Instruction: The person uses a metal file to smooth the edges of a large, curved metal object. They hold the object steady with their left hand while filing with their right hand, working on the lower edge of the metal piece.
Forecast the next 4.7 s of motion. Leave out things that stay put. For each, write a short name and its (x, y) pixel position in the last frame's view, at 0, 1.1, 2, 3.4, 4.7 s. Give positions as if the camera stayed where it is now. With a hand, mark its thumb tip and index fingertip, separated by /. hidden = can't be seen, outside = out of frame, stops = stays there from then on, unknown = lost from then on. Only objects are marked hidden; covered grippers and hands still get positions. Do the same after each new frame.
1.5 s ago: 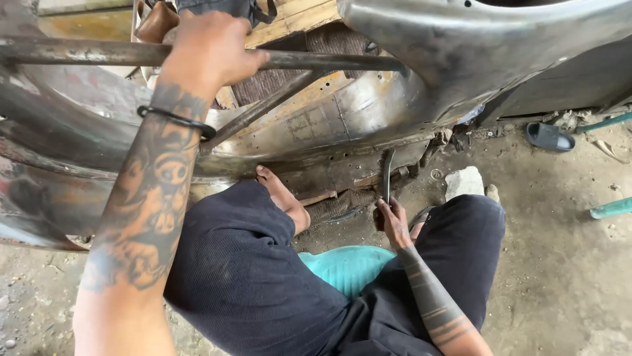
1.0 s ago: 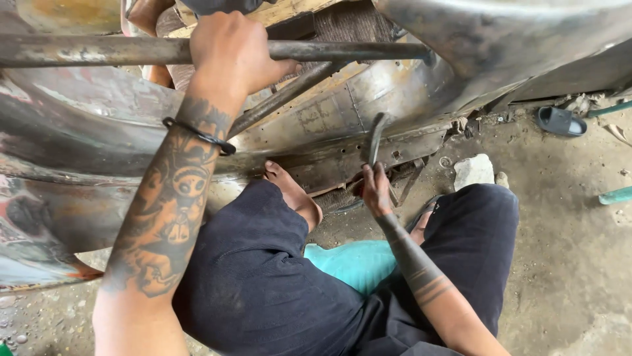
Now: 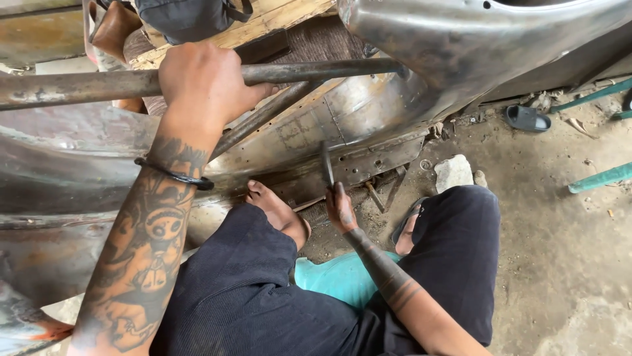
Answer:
curved metal file with red handle: (328, 170) (331, 177) (334, 177) (327, 180) (298, 174)
left hand: (282, 86)/(224, 86) (283, 85)/(224, 85) (271, 93)/(228, 80) stops
right hand: (330, 192)/(330, 195) (334, 199)/(333, 201) (332, 198)/(336, 202) (328, 203)/(328, 206) (301, 197)/(305, 195)

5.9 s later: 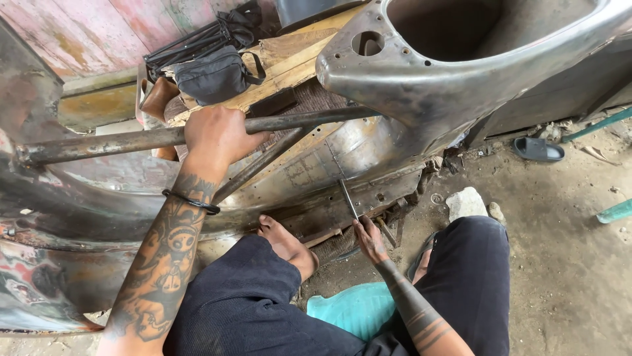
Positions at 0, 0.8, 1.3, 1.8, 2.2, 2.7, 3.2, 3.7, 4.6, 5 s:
curved metal file with red handle: (350, 203) (338, 211) (333, 212) (337, 211) (328, 213) (330, 213) (334, 213) (329, 213) (334, 211) (338, 210)
right hand: (354, 223)/(353, 233) (342, 230)/(341, 234) (336, 234)/(335, 232) (339, 233)/(336, 232) (335, 234)/(330, 234) (338, 233)/(331, 232) (340, 234)/(333, 234) (337, 234)/(330, 235) (340, 233)/(334, 233) (342, 232)/(336, 233)

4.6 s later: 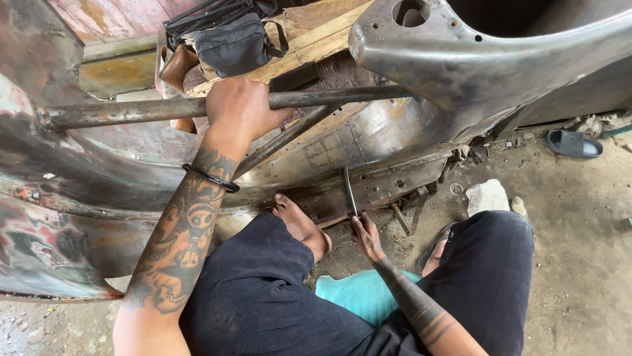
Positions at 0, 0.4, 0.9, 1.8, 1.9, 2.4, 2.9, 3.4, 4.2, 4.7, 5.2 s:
left hand: (291, 116)/(259, 108) (290, 116)/(258, 108) (291, 115)/(259, 107) (290, 114)/(258, 106) (291, 113)/(259, 106) (292, 116)/(259, 109) (290, 116)/(259, 109) (294, 116)/(244, 118) (294, 113)/(248, 115) (293, 114)/(248, 115) (286, 115)/(254, 110)

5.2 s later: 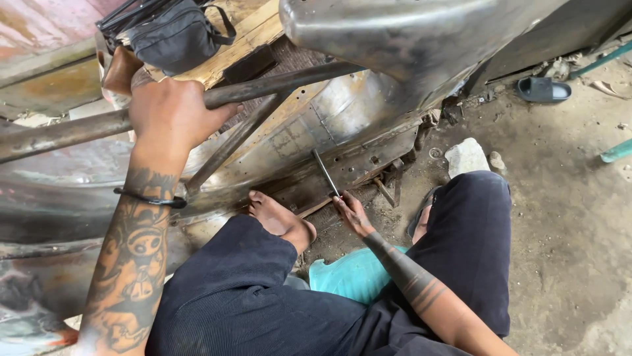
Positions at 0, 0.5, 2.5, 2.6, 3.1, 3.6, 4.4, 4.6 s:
curved metal file with red handle: (327, 176) (321, 179) (363, 156) (363, 164) (348, 186) (366, 188) (356, 184) (341, 185)
left hand: (233, 110)/(198, 109) (245, 105)/(190, 115) unknown
right hand: (335, 196)/(330, 196) (332, 200)/(330, 204) (367, 177)/(358, 183) (375, 178)/(369, 191) (364, 197)/(372, 188) (381, 195)/(379, 207) (369, 205)/(371, 198) (358, 196)/(356, 193)

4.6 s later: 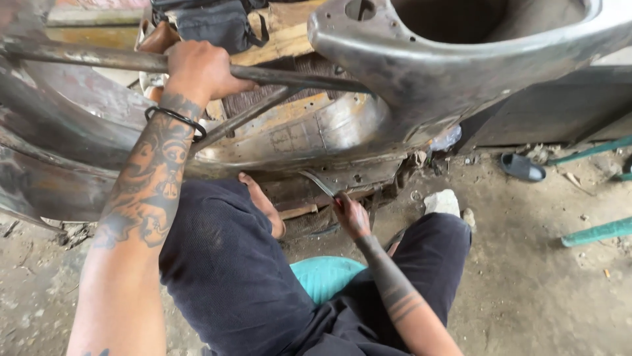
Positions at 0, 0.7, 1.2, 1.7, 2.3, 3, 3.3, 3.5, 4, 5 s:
curved metal file with red handle: (324, 188) (439, 170) (390, 171) (410, 174) (358, 185) (426, 188) (428, 205) (426, 195) (358, 176) (413, 175)
left hand: (266, 88)/(219, 89) (261, 87)/(220, 57) (264, 89)/(233, 69) (240, 93)/(208, 81) (269, 93)/(208, 87) (270, 86)/(243, 78) (263, 87)/(240, 80) (262, 86)/(237, 78) (267, 91)/(238, 76) (280, 86)/(256, 74)
right hand: (336, 202)/(336, 199) (446, 189)/(450, 192) (402, 183)/(405, 177) (423, 184)/(424, 182) (367, 196)/(368, 191) (432, 202)/(435, 203) (440, 219)/(442, 220) (436, 209)/(438, 211) (368, 185)/(372, 183) (423, 190)/(428, 190)

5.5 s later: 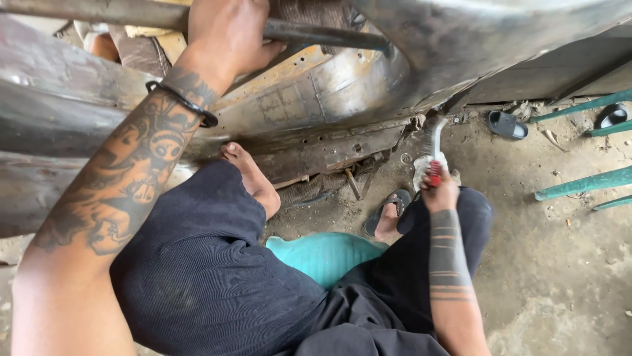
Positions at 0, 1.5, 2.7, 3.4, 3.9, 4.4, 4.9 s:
curved metal file with red handle: (436, 151) (366, 169) (392, 138) (376, 144) (381, 148) stops
right hand: (442, 164)/(432, 164) (367, 183)/(360, 182) (383, 142)/(381, 145) (372, 149)/(368, 148) (380, 151)/(371, 148) (386, 146)/(376, 145) (386, 146)/(375, 148)

